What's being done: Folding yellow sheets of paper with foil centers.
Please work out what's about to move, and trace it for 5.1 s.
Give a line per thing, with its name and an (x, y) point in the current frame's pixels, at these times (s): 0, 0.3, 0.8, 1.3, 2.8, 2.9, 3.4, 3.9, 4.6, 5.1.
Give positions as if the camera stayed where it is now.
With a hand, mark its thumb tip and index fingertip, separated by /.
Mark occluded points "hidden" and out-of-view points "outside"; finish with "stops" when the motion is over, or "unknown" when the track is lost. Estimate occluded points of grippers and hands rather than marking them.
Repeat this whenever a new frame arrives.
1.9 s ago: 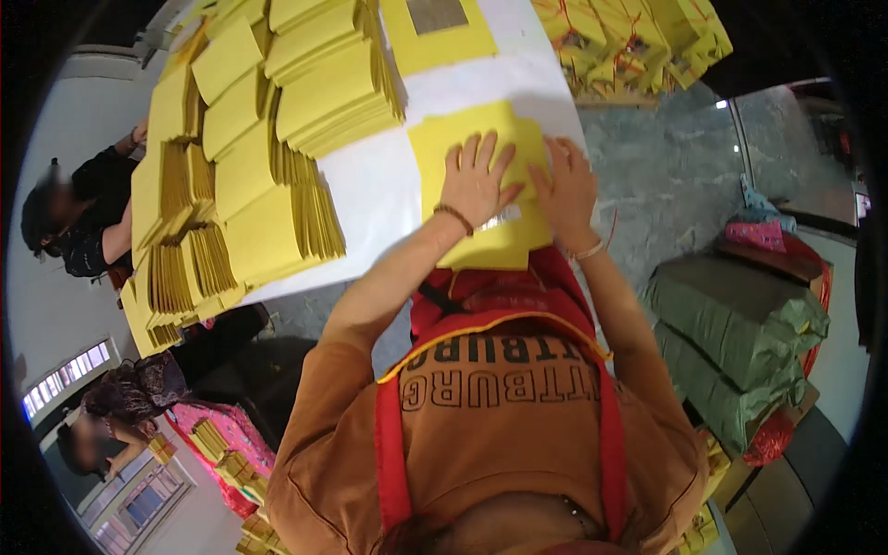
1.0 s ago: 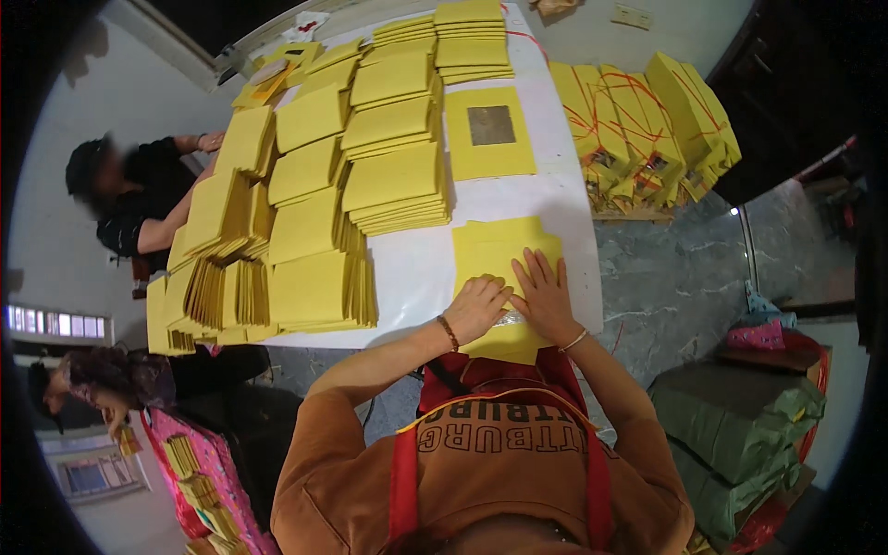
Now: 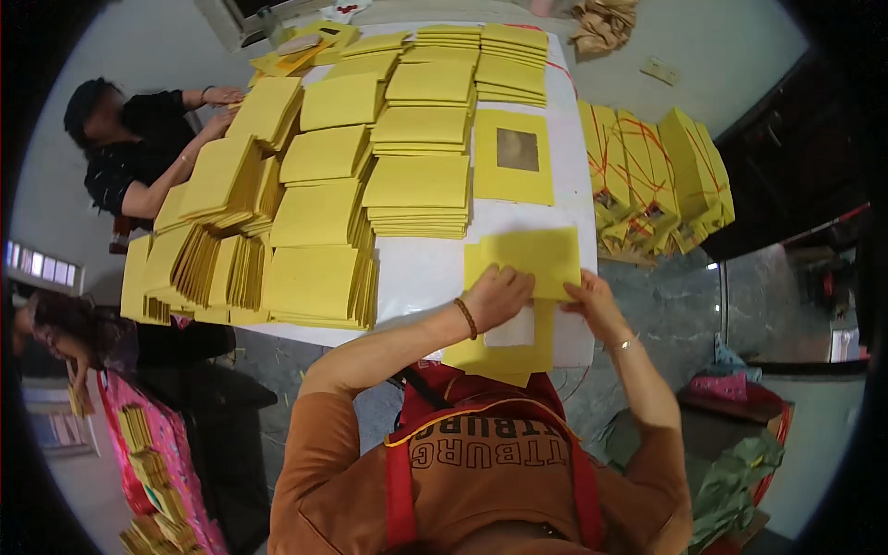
folded bundle of yellow paper: (531, 264) (565, 148) (514, 71) (512, 75) (513, 76) (513, 75) (513, 79) (513, 77) (513, 77) hidden
left hand: (514, 299)/(525, 278) (466, 304)/(461, 268) (457, 325)/(457, 293) (452, 321)/(453, 292) (447, 332)/(451, 299) unknown
right hand: (569, 281)/(559, 270) (600, 169)/(594, 163) (540, 82)/(538, 79) (538, 88)/(547, 82) (523, 100)/(521, 84) (524, 98)/(522, 84) (518, 104)/(522, 88) (513, 105)/(511, 86) (514, 102)/(511, 79) (585, 284)/(583, 274)

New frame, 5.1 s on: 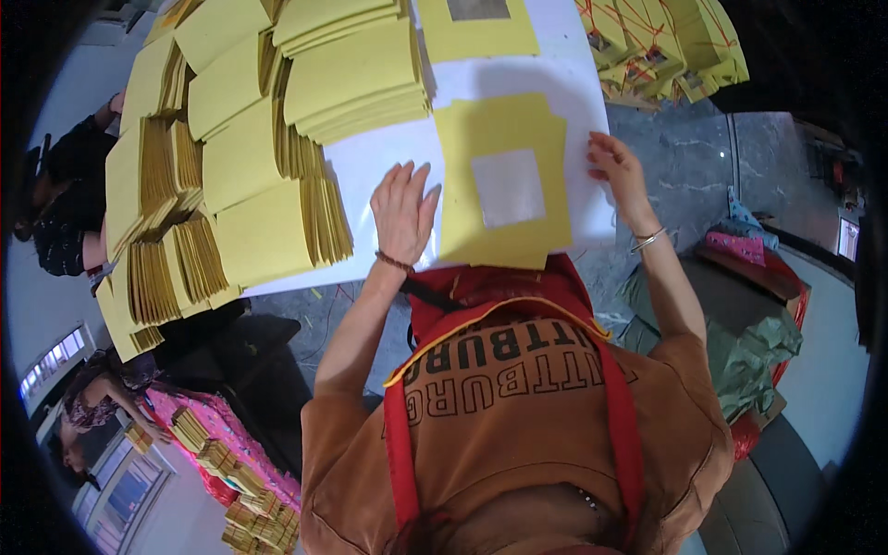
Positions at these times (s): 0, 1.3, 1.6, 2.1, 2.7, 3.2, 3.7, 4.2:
stack of yellow foil-centered sheets: (505, 182) (539, 216) (553, 207) (529, 187) (544, 181) (540, 181) (511, 186) (479, 193)
left hand: (432, 196)/(423, 169) (506, 222)/(500, 177) (520, 191)/(489, 117) (460, 179)/(452, 144) (484, 166)/(469, 115) (539, 200)/(544, 184) (545, 145)/(534, 137) (519, 167)/(511, 152)
right hand: (594, 148)/(589, 134) (567, 252)/(561, 242) (587, 247)/(588, 211) (594, 236)/(611, 184) (587, 202)/(586, 182) (571, 208)/(575, 194) (557, 216)/(567, 186) (521, 255)/(531, 211)

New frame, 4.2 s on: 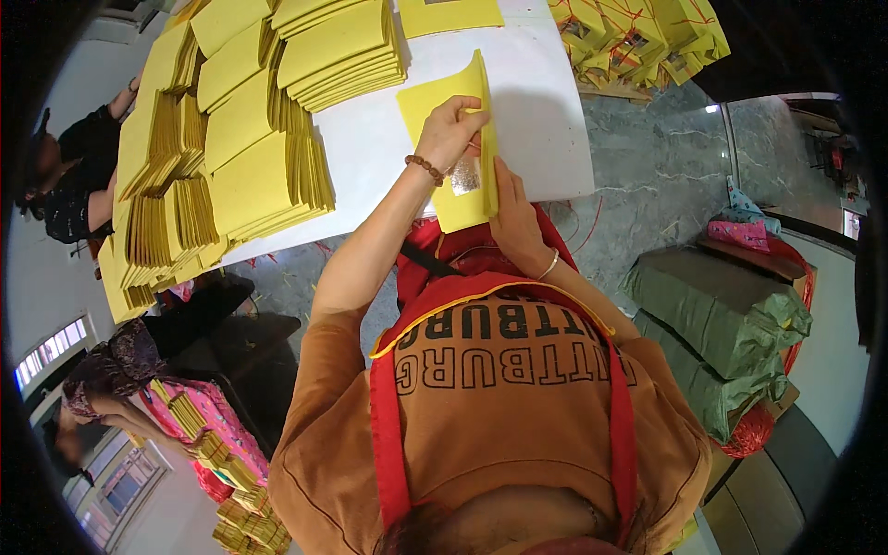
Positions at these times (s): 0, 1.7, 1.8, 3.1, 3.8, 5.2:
stack of yellow foil-centered sheets: (450, 143) (468, 153) stops
left hand: (487, 117)/(481, 108) (487, 139)/(489, 139) (488, 137)/(489, 138) (498, 141)/(494, 135) (492, 134)/(492, 122) (494, 138)/(489, 122)
right hand: (497, 204)/(501, 156) (526, 149)/(535, 124) (511, 151)/(509, 136) (511, 157)/(496, 141) (502, 162)/(496, 143) (502, 164)/(500, 142)

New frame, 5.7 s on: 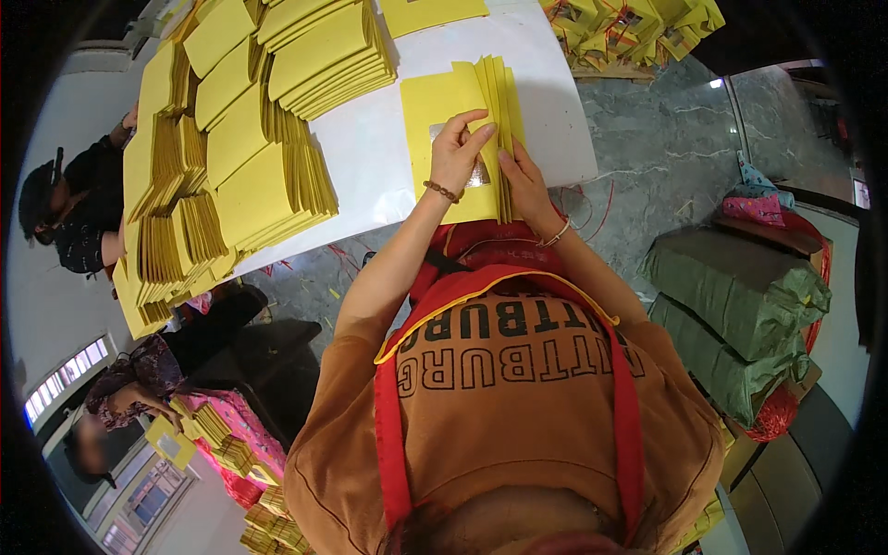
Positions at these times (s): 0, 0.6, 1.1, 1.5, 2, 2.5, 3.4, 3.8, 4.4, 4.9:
left hand: (490, 128)/(485, 117) (487, 130)/(485, 116) (481, 131)/(482, 129) (472, 128)/(469, 121) (481, 128)/(480, 127) (473, 129)/(474, 113) (493, 126)/(484, 115) (489, 125)/(482, 116) (478, 122)/(482, 126) (481, 128)/(481, 128)

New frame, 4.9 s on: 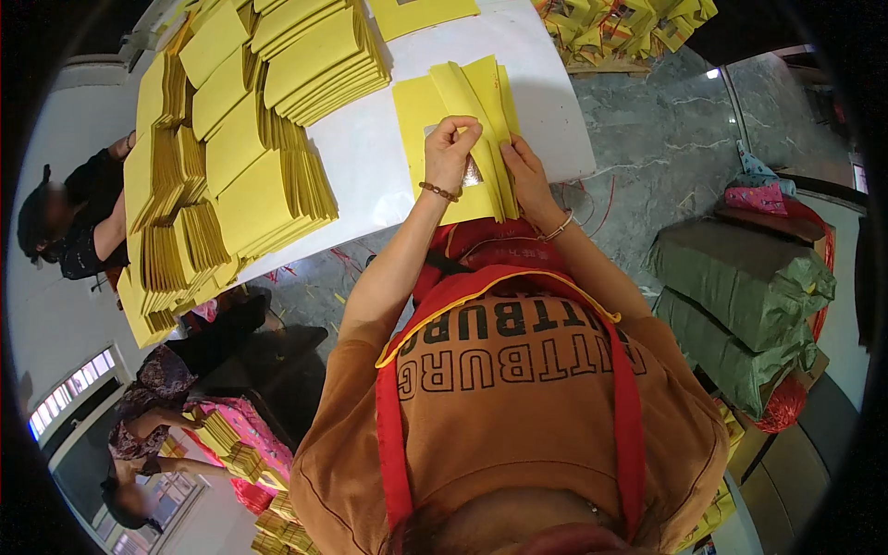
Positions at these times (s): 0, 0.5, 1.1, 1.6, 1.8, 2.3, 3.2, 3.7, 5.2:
left hand: (476, 127)/(477, 127) (475, 122)/(478, 125) (473, 124)/(478, 126) (478, 128)/(481, 126) (479, 128)/(478, 123) (484, 130)/(477, 124) (484, 128)/(473, 116) (458, 133)/(458, 107) (461, 125)/(463, 127)

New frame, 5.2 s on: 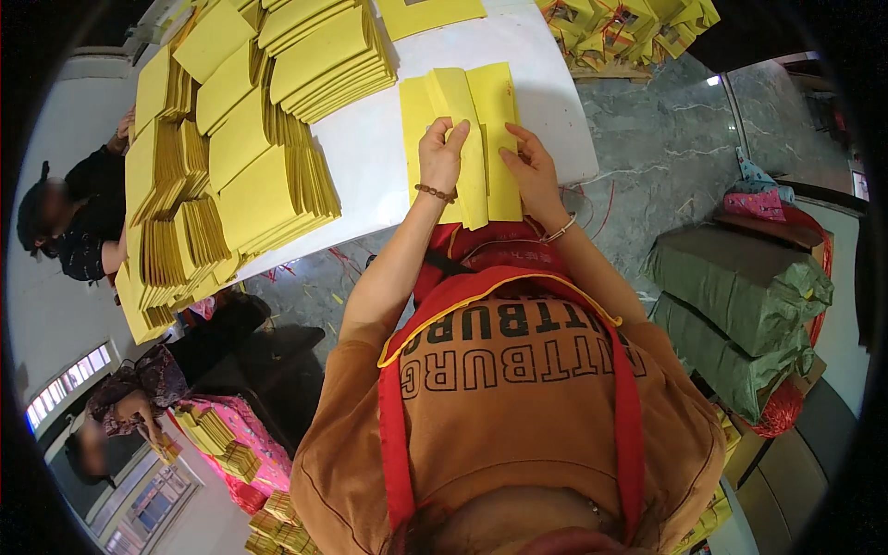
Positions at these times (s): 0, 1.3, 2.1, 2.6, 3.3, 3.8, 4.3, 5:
stack of yellow foil-centered sheets: (472, 146) (490, 151) (465, 148) (472, 217) stops
thin bundle of yellow foil-centered sheets: (455, 142) (447, 143) (462, 143) (463, 130) (468, 100) (482, 111) (480, 159) (470, 133)
left hand: (466, 126)/(468, 128) (451, 129)/(423, 100) (433, 113)/(419, 92) (432, 123)/(424, 104) (439, 128)/(420, 101) (403, 128)/(383, 98) (436, 178)/(452, 157) (446, 159)/(434, 155)
right hand: (505, 152)/(505, 127) (509, 144)/(514, 120) (495, 141)/(486, 127) (503, 139)/(491, 127) (495, 116)/(491, 104) (512, 117)/(503, 119) (545, 146)/(535, 128) (521, 153)/(517, 144)

